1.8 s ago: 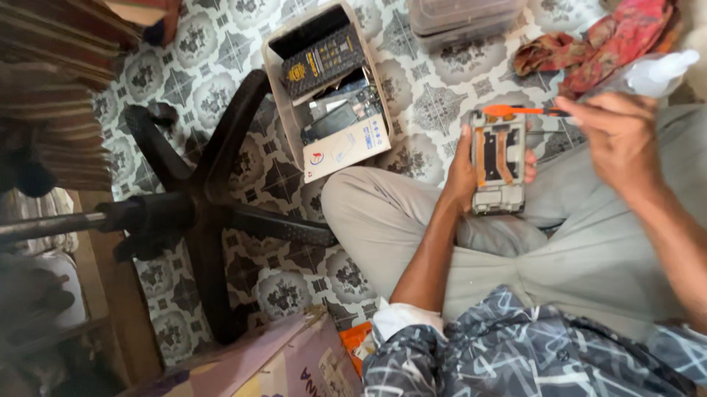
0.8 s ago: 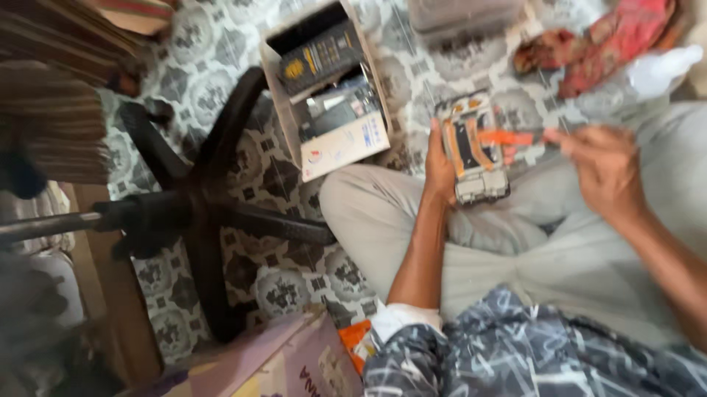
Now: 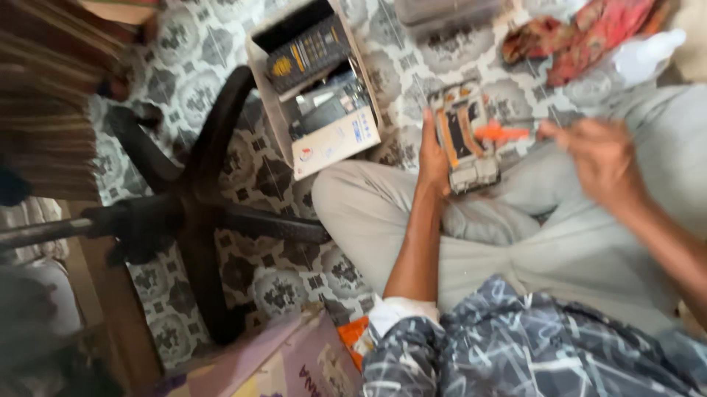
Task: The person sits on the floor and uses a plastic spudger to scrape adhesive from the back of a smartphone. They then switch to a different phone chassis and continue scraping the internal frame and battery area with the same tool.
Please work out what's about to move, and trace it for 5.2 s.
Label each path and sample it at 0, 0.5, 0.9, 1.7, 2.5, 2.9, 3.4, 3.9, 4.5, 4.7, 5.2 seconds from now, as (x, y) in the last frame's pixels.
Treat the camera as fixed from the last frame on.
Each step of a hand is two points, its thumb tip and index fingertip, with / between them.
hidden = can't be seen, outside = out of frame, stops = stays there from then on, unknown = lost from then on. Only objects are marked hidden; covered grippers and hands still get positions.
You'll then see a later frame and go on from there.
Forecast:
silver phone frame with orange flex cables: (464, 138) (449, 118) (447, 140) (445, 129) (440, 137) (447, 143) (455, 143) (473, 147) (473, 154) (468, 156) (466, 152)
orange and black toothbrush: (530, 132) (522, 145) (502, 186) (493, 204) (520, 165) (505, 170) (510, 153) (499, 131) (489, 136) (474, 154) (474, 171)
left hand: (426, 114)/(479, 108) (404, 121)/(453, 100) (396, 119)/(453, 93) (391, 121)/(450, 91) (385, 139)/(437, 98) (392, 145)/(444, 102) (398, 149)/(448, 106) (423, 147)/(462, 113) (425, 146)/(467, 109) (423, 144)/(468, 110) (416, 144)/(463, 105)
right hand: (571, 158)/(549, 146) (546, 181)/(544, 179) (540, 193)/(519, 170) (538, 215)/(517, 194) (543, 206)/(522, 185) (534, 195)/(520, 169) (531, 188)/(516, 180) (517, 176)/(500, 159) (512, 170)/(504, 142) (502, 175)/(490, 145) (510, 199)/(495, 170)

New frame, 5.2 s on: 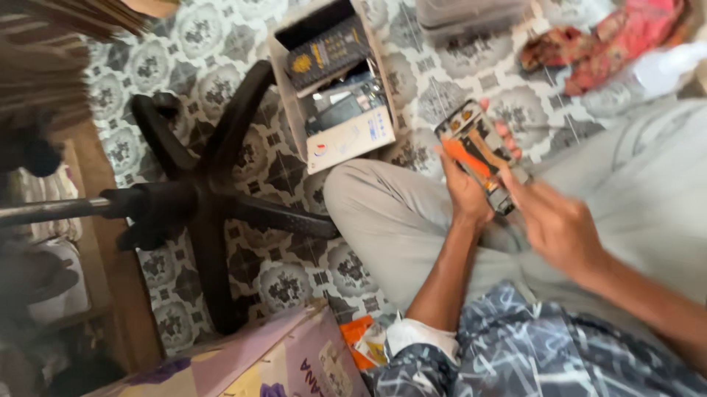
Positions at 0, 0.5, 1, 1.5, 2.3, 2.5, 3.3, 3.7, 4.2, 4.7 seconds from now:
silver phone frame with orange flex cables: (482, 154) (460, 150) (459, 147) (452, 145) (464, 153) (484, 156) (498, 160) (494, 165) (494, 162) (496, 159)
orange and black toothbrush: (489, 174) (511, 221) (525, 223) (514, 217) (543, 184) (529, 156) (536, 128) (517, 155) (529, 140) (536, 128)
left hand: (431, 144)/(481, 106) (406, 152)/(459, 105) (399, 148)/(445, 107) (392, 151)/(432, 100) (408, 148)/(457, 104) (425, 145)/(479, 108) (444, 144)/(507, 127) (444, 147)/(492, 127) (442, 150)/(495, 119) (443, 149)/(489, 130)
right hand: (526, 204)/(512, 174) (544, 243)/(527, 210) (556, 250)/(538, 221) (551, 237)/(531, 212) (567, 205)/(557, 175) (554, 187)/(545, 158) (561, 168)/(554, 136) (557, 173)/(539, 148) (541, 180)/(534, 149) (543, 176)/(538, 154)

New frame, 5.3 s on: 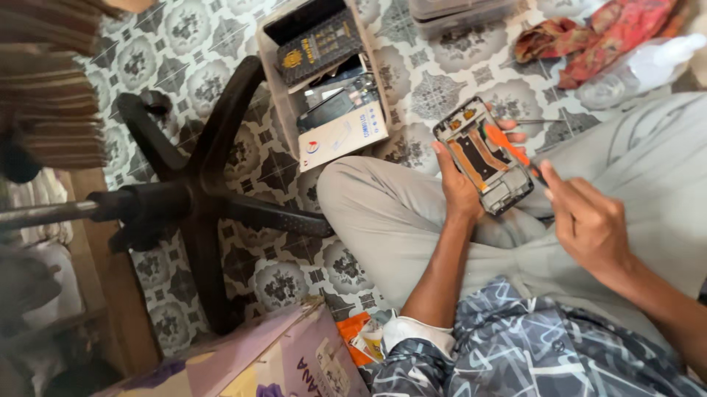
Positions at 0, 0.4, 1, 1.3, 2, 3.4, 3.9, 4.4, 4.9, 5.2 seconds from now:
silver phone frame with orange flex cables: (484, 156) (479, 151) (456, 143) (446, 147) (467, 149) (476, 151) stops
orange and black toothbrush: (528, 163) (539, 180) (515, 217) (524, 203) (513, 157) (473, 172) (470, 173) (510, 137) (451, 185) (451, 185)
left hand: (432, 147)/(486, 117) (425, 141)/(479, 110) (397, 143)/(445, 97) (387, 149)/(433, 99) (409, 140)/(469, 104) (427, 131)/(488, 113) (422, 132)/(484, 114) (432, 135)/(492, 116) (427, 129)/(493, 113) (427, 129)/(493, 114)
right hand: (549, 183)/(541, 151) (556, 201)/(549, 171) (556, 223)/(541, 206) (556, 224)/(538, 199) (523, 170)/(531, 161) (507, 173)/(506, 160) (505, 174)/(505, 162) (517, 165)/(515, 153) (486, 190)/(485, 178) (485, 190)/(484, 176)

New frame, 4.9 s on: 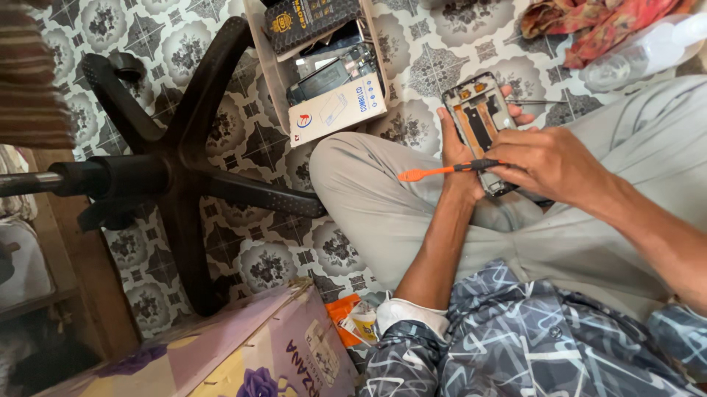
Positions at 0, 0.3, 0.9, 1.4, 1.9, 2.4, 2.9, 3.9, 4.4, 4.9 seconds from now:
silver phone frame with orange flex cables: (484, 132) (486, 135) (485, 134) (490, 133) (486, 127) (480, 132) (485, 125) (495, 138) (497, 137) (569, 131)
orange and black toothbrush: (460, 168) (460, 168) (456, 176) (456, 183) (566, 129) (539, 169) (548, 181) (543, 127) (573, 88) (622, 129)
left hand: (436, 108)/(506, 94) (436, 109)/(505, 96) (437, 111)/(505, 97) (440, 108)/(507, 97) (429, 105)/(503, 87) (424, 111)/(494, 88) (426, 108)/(497, 85) (436, 123)/(503, 99) (446, 117)/(515, 99) (420, 116)/(450, 93)
right hand: (496, 173)/(495, 161) (495, 173)/(495, 159) (494, 177)/(493, 163) (492, 178)/(495, 163) (584, 152)/(581, 142) (565, 188)/(564, 166) (559, 202)/(548, 181) (565, 160)/(558, 136) (575, 131)/(572, 120) (612, 167)/(613, 176)

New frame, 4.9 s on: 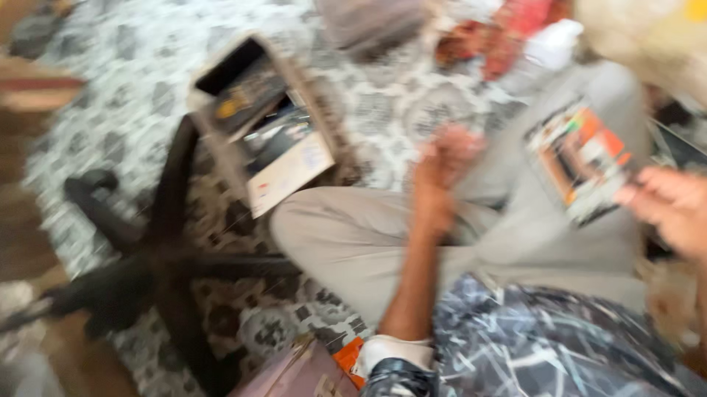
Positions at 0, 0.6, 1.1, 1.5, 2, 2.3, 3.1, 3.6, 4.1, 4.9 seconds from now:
orange and black toothbrush: (626, 163) (564, 144) (516, 128) (471, 142) stops
black phone chassis: (282, 140) (282, 140) (368, 84) (366, 71) (341, 57) (457, 100) (506, 126) (509, 130) (516, 135) (517, 132)
flat white LCD box: (291, 173) (291, 173) (291, 173) (291, 173) (394, 149) (349, 178) stops
thin white stick tool: hidden hidden hidden hidden (537, 116) (556, 131) (574, 159) (576, 157) (556, 127) (556, 116)
left hand: (421, 154)/(451, 129) (264, 113)/(243, 97) (362, 103)/(354, 80) (350, 85)/(338, 79) (327, 61)/(316, 37) (424, 101)/(472, 71) (452, 129)/(522, 93) (451, 130)/(518, 100) (467, 128)/(523, 104) (473, 126)/(522, 111)
right hand: (623, 196)/(625, 205) (588, 155)/(592, 154) (518, 157)/(521, 147) (531, 122)/(529, 110) (535, 112)/(528, 108) (555, 139)/(544, 128) (563, 170)/(551, 159) (557, 177)/(551, 170) (558, 129)/(548, 116) (563, 135)/(548, 118)

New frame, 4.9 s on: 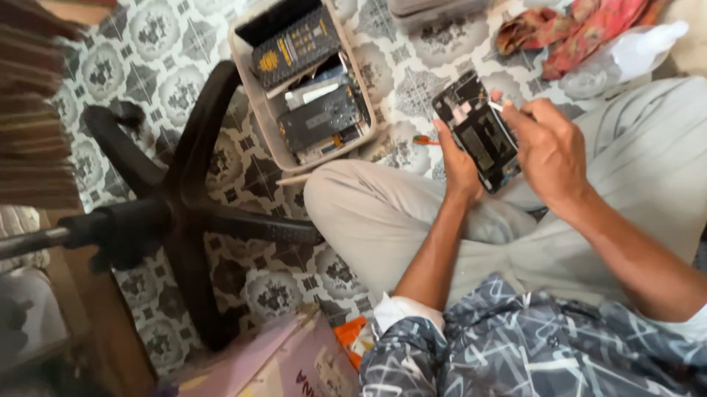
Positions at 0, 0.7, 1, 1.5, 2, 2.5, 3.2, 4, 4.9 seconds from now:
thin white stick tool: (511, 115) (492, 146) (482, 156) (486, 140) (492, 146) (522, 188) (547, 164) (549, 170) (532, 162)
left hand: (438, 126)/(483, 109) (438, 130)/(492, 106) (436, 126)/(494, 104) (436, 121)/(496, 106) (440, 124)/(499, 106) (424, 118)/(486, 94) (423, 126)/(481, 96) (419, 131)/(479, 100) (426, 127)/(481, 94)
right hand: (519, 133)/(504, 117) (492, 144)/(484, 135) (490, 147)/(480, 132) (494, 155)/(480, 139) (500, 164)/(483, 144) (510, 191)/(490, 165) (518, 177)/(505, 159) (513, 185)/(503, 169) (517, 177)/(505, 162)

